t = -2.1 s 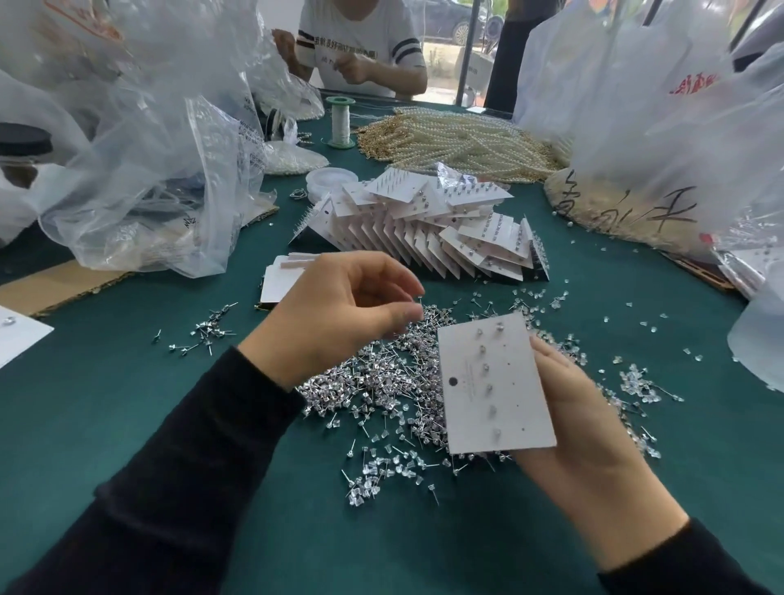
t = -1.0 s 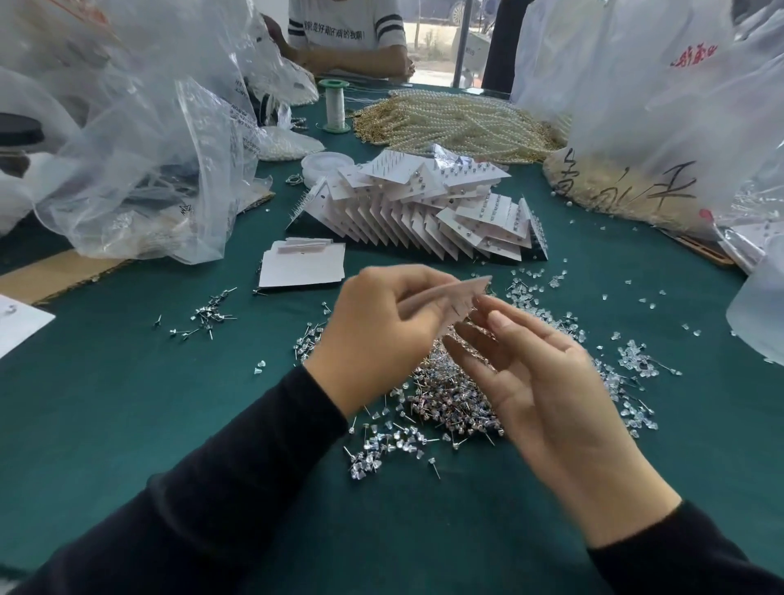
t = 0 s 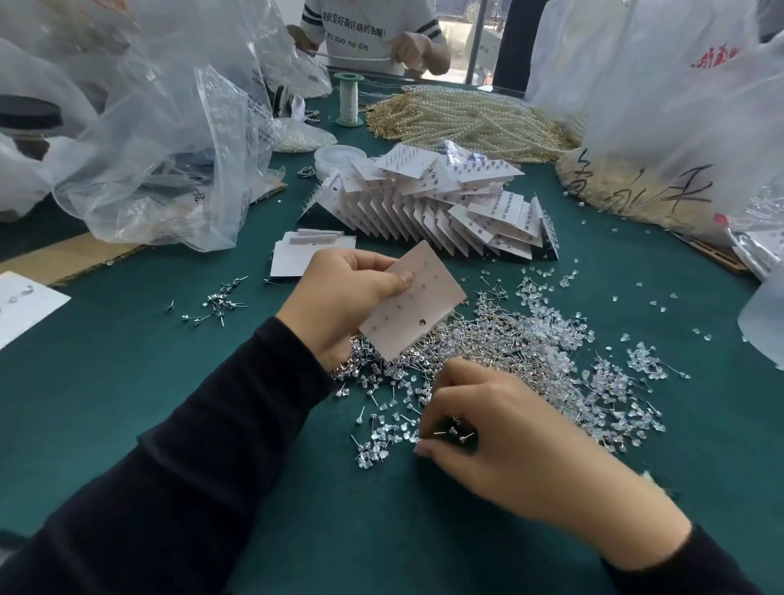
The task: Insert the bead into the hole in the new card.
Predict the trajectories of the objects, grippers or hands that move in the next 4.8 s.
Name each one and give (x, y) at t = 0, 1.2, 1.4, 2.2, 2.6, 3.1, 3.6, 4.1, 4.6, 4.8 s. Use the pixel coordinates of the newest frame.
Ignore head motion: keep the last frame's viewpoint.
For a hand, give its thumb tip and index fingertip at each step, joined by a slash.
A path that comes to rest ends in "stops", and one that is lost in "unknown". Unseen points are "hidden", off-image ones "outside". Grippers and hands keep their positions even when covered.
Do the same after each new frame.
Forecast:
white earring display card: (413, 301) (419, 316) (422, 319) (449, 345) (446, 346) (449, 347) (449, 343) (450, 345) (453, 346) (482, 334)
small clear earring back: hidden (414, 436) (406, 423) (461, 317) (459, 320) (459, 320) (466, 317) (467, 319) hidden hidden
left hand: (412, 278)/(412, 271) (415, 289)/(417, 289) (418, 292)/(422, 294) (457, 314)/(462, 318) (457, 314)/(462, 321) (457, 316)/(464, 320) (454, 312)/(466, 316) (455, 316)/(464, 317) (469, 308)/(471, 325) (419, 253)/(422, 271)
right hand: (410, 441)/(412, 438) (419, 430)/(413, 436) (412, 419)/(409, 423) (473, 316)/(471, 314) (475, 318)/(469, 320) (475, 317)/(468, 318) (477, 320)/(474, 321) (473, 325)/(469, 327) (479, 319)/(475, 319) (506, 304)/(501, 300)

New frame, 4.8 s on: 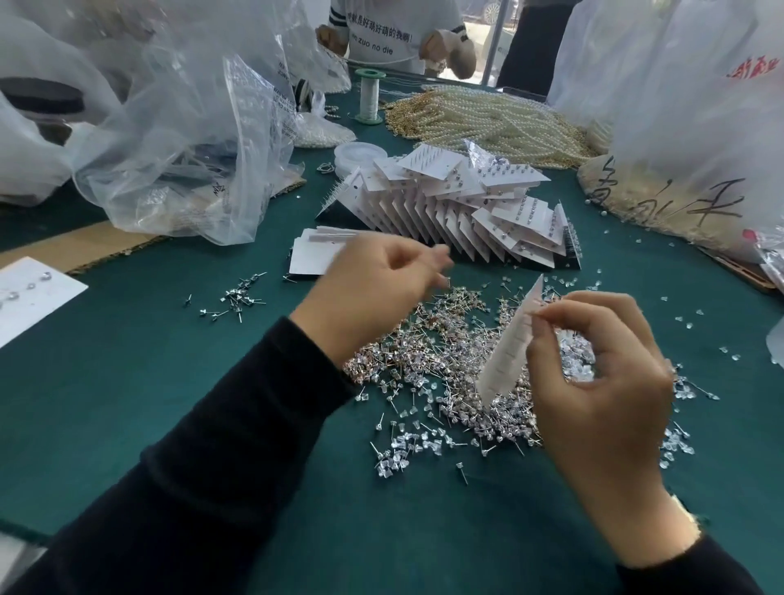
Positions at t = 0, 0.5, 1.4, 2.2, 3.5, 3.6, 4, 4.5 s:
white earring display card: (511, 345) (537, 349) (544, 348) (572, 333) (551, 344) stops
rhinestone stud earring: hidden hidden hidden hidden hidden (382, 325) (497, 336) hidden
left hand: (449, 258)/(449, 277) (367, 290)/(357, 288) (366, 306)/(365, 309) (385, 273)/(378, 283) (367, 327)/(383, 323) (370, 319)/(382, 326) (497, 335)/(499, 326) (520, 337)/(509, 332)
right hand: (539, 315)/(533, 311) (548, 315)/(554, 312) (542, 319)/(541, 321) (539, 341)/(537, 309) (536, 351)/(497, 323) (535, 352)/(499, 325) (524, 355)/(492, 332) (516, 351)/(490, 326)

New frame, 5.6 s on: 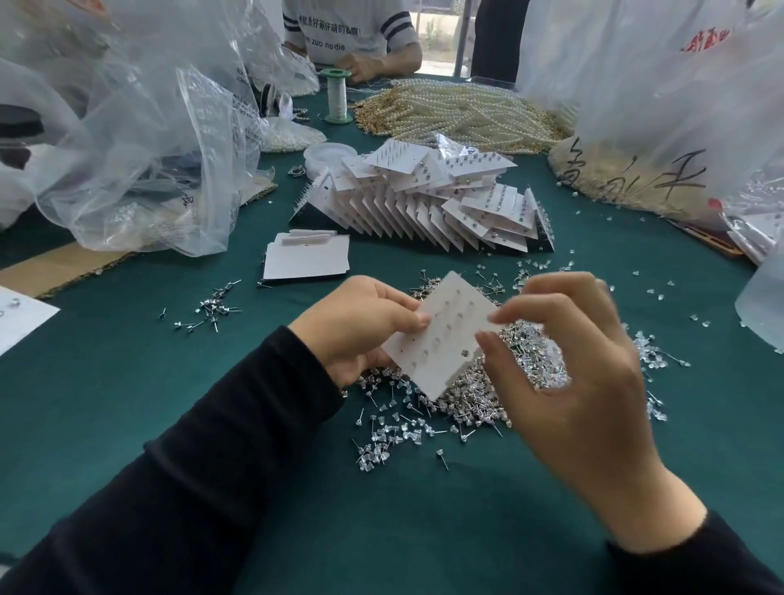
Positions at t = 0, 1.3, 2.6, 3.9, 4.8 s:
white earring display card: (442, 334) (438, 319) (456, 339) (461, 341) (462, 334)
small clear earring back: hidden (425, 430) (460, 318) (459, 318) hidden
left hand: (427, 326)/(437, 322) (418, 301)/(427, 306) (447, 315)/(460, 329) (455, 317)/(468, 331) (454, 316)/(468, 325)
right hand: (481, 326)/(490, 318) (438, 432)/(421, 437) (467, 317)/(466, 315) (473, 319)/(467, 316) (474, 323)/(470, 322)

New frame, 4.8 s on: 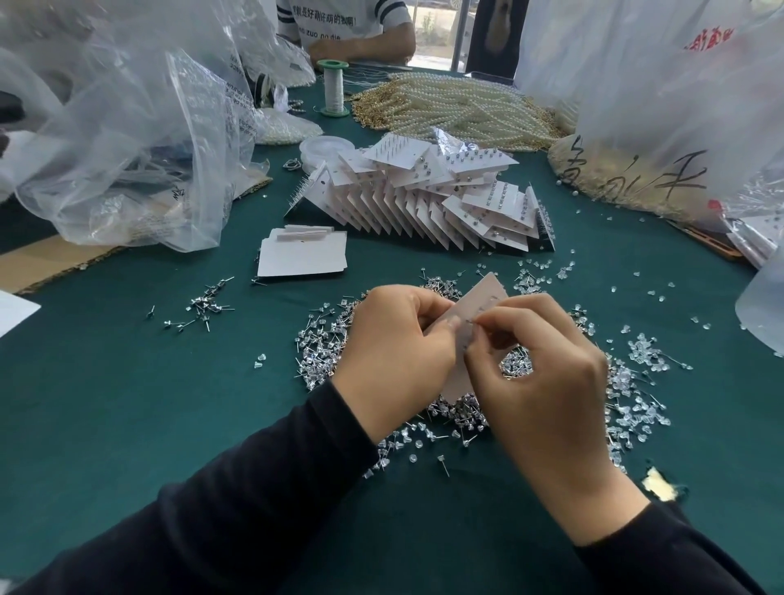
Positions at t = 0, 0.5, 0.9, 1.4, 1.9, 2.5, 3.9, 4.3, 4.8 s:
white earring display card: (466, 336) (471, 338) (520, 314) (516, 332) (514, 335) (515, 340) (540, 331) (515, 333) (472, 335)
rhinestone stud earring: hidden hidden hidden hidden hidden (334, 347) (518, 299) hidden hidden
left hand: (457, 318)/(471, 327) (478, 310)/(481, 328) (324, 291)/(323, 286) (322, 304)/(326, 303) (341, 343)/(339, 332) (341, 344)/(336, 343) (512, 312)/(521, 295) (519, 321)/(516, 309) (480, 328)/(479, 325)
right hand: (478, 325)/(474, 324) (486, 320)/(480, 317) (529, 300)/(527, 291) (506, 326)/(502, 307) (504, 332)/(477, 299) (486, 349)/(471, 308) (553, 312)/(483, 282) (495, 330)/(469, 301) (481, 321)/(494, 272)

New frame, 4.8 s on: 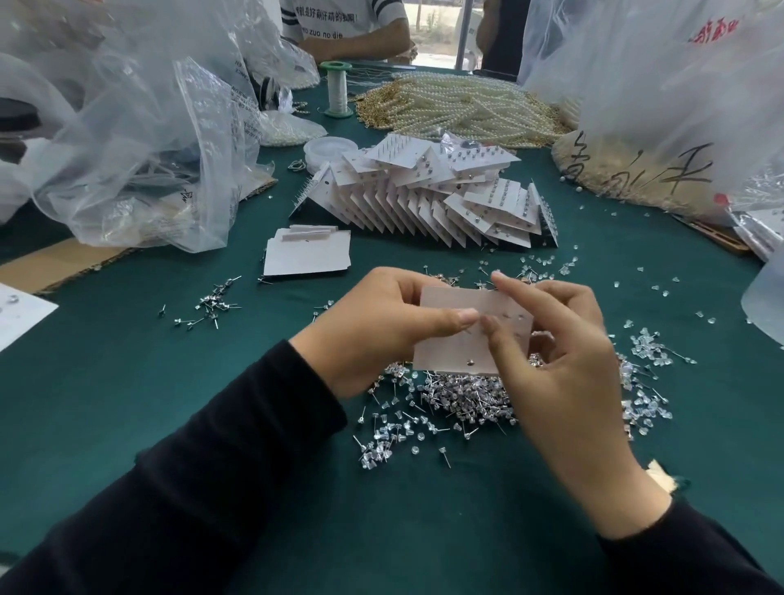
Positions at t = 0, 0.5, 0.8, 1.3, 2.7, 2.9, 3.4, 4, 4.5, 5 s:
white earring display card: (472, 330) (429, 299) (431, 303) (444, 316) (456, 336) (459, 334) (455, 336) (457, 339) (472, 323) (512, 309)
small clear earring back: hidden hidden (414, 446) (471, 335) (464, 316) (466, 314) (465, 320) hidden hidden hidden
left hand: (479, 322)/(479, 320) (429, 284)/(420, 288) (432, 286)/(406, 278) (436, 297)/(433, 304) (462, 303)/(463, 318) (464, 300)/(466, 317) (456, 300)/(435, 345) (455, 303)/(419, 343) (441, 228)/(460, 318) (344, 306)/(347, 301)
right hand: (481, 316)/(494, 268) (422, 428)/(421, 416) (423, 449)/(416, 450) (474, 339)/(471, 336) (474, 320)/(469, 316) (477, 315)/(473, 309) (472, 325)/(469, 322) (473, 319)/(468, 316) (486, 310)/(479, 305) (489, 314)/(466, 281)

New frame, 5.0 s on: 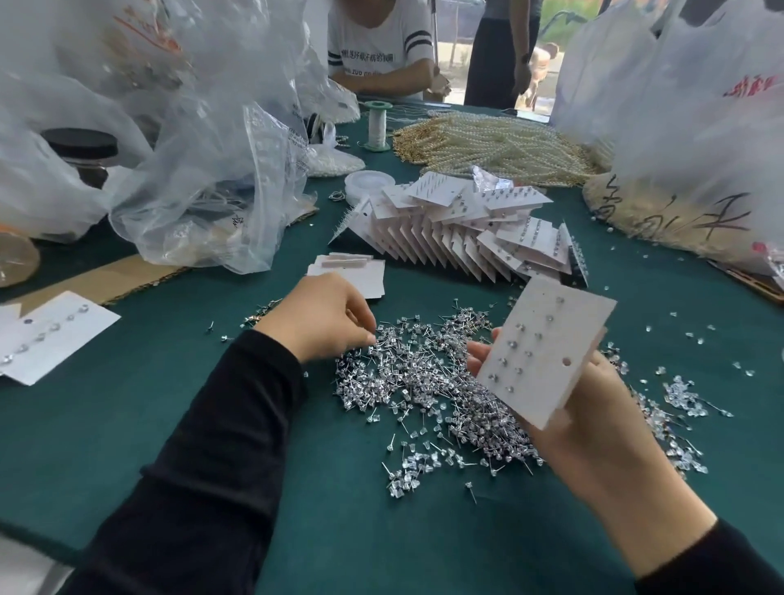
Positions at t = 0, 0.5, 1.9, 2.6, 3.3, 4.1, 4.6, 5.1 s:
white earring display card: (545, 351) (550, 365) (526, 375) (482, 381) (457, 342) (478, 364) (489, 386) (494, 389)
small clear earring back: hidden hidden hidden hidden (447, 461) (492, 374) (490, 357) (486, 359)
left hand: (377, 334)/(381, 329) (403, 329)/(401, 326) (496, 350)/(499, 338) (486, 350)/(485, 373) (436, 319)/(435, 330) (460, 336)/(459, 358) (483, 343)/(456, 371) (483, 342)/(453, 377)
right hand: (522, 354)/(501, 321) (553, 372)/(501, 336) (504, 391)/(481, 353) (497, 359)/(494, 339) (444, 469)/(442, 459) (489, 385)/(491, 376) (494, 362)/(492, 360) (486, 363)/(485, 360)

